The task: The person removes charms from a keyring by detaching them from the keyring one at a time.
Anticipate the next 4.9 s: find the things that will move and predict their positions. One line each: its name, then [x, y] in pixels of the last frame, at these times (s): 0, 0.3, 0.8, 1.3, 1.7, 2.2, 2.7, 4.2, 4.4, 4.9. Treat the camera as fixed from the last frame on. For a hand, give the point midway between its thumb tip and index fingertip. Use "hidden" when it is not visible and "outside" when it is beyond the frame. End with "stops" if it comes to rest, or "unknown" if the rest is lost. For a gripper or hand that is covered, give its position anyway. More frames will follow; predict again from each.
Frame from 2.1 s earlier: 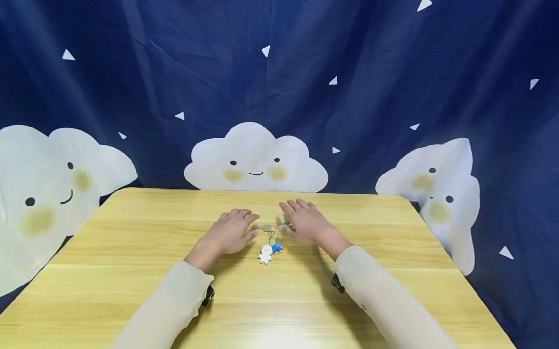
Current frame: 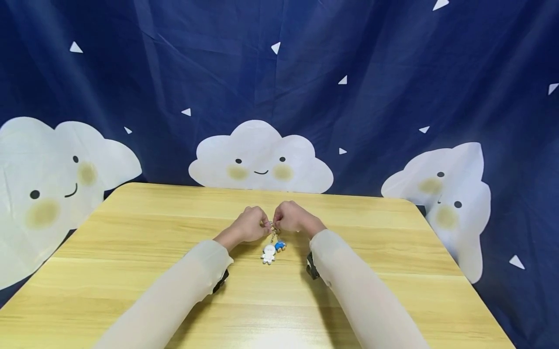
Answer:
keyring with key and white and blue charms: [273, 242] [273, 243] [273, 239] [273, 233] [272, 222] [272, 208] stops
green and white charm: hidden hidden [280, 226] [280, 222] [274, 216] [274, 211] [279, 209] [276, 214] hidden hidden
left hand: [268, 233] [268, 233] [266, 224] [269, 215] [271, 206] [270, 192] [274, 188] stops
right hand: [275, 226] [274, 226] [271, 218] [273, 212] [276, 204] [278, 194] [280, 195] [275, 205] [275, 204] [280, 200]

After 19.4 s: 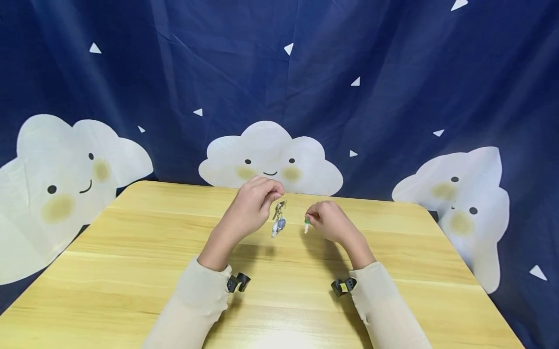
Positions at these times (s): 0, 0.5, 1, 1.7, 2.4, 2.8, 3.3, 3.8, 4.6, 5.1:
right hand: [305, 219] [307, 220] [305, 218] [304, 214] [305, 204] [297, 203] [284, 211] [280, 214] [282, 211] [282, 207]

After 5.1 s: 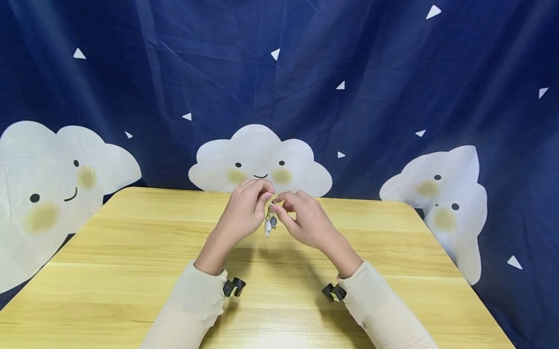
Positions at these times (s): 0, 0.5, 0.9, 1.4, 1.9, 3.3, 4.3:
right hand: [273, 208] [279, 202] stops

